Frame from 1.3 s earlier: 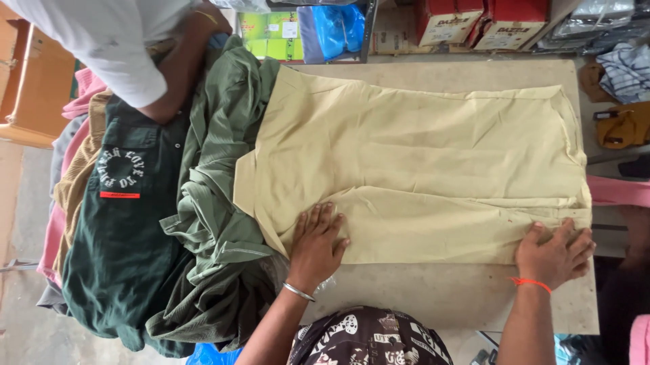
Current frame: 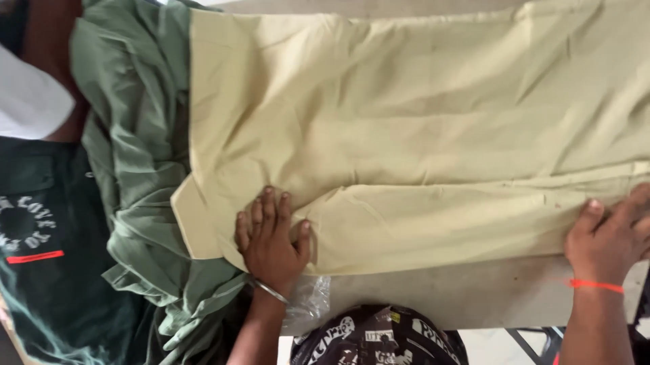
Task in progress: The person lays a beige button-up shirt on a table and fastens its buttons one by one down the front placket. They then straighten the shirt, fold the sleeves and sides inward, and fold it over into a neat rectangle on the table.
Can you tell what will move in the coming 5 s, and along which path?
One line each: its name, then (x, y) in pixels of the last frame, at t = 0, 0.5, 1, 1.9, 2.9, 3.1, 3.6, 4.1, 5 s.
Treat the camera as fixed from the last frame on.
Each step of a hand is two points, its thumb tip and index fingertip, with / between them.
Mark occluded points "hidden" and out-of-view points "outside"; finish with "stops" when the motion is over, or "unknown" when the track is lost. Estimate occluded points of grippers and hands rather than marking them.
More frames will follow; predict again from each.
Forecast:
beige button-up shirt: (437, 140) (434, 141) (431, 149) (434, 151) (432, 155) (427, 156) (427, 210) (432, 187) (427, 174)
left hand: (304, 224)/(284, 195) (301, 222)/(280, 193) (298, 230)/(276, 202) (296, 236)/(274, 207) (297, 238)/(273, 209) (297, 238)/(274, 209) (278, 303)/(230, 266) (292, 237)/(261, 204) (308, 211)/(277, 175)
right hand: (591, 207)/outside (600, 208)/(645, 188) (594, 211)/(629, 197) (593, 202)/(620, 190) (593, 200)/(624, 189) (596, 202)/(628, 192) (602, 242)/outside (528, 216)/(574, 188) (525, 199)/(565, 172)

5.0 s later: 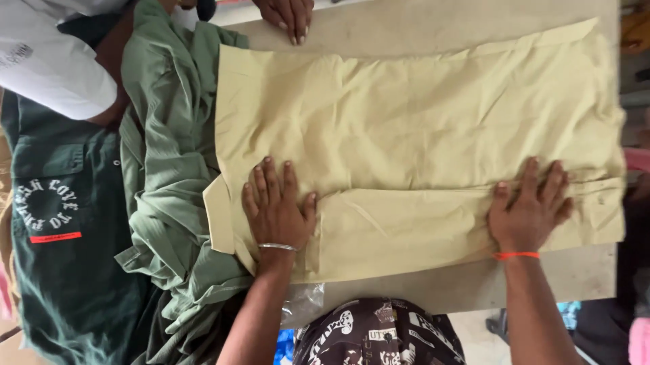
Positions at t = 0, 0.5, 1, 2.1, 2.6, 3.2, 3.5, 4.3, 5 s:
left hand: (312, 195)/(286, 163) (316, 190)/(290, 158) (314, 194)/(289, 160) (326, 193)/(301, 162) (331, 189)/(303, 157) (336, 190)/(302, 152) (334, 191)/(307, 155) (334, 191)/(307, 157) (289, 275)/(273, 262)
right hand: (500, 186)/(530, 161) (503, 178)/(535, 156) (505, 181)/(538, 157) (550, 179)/(605, 156) (548, 175)/(589, 155) (574, 180)/(634, 157) (555, 185)/(595, 167) stops

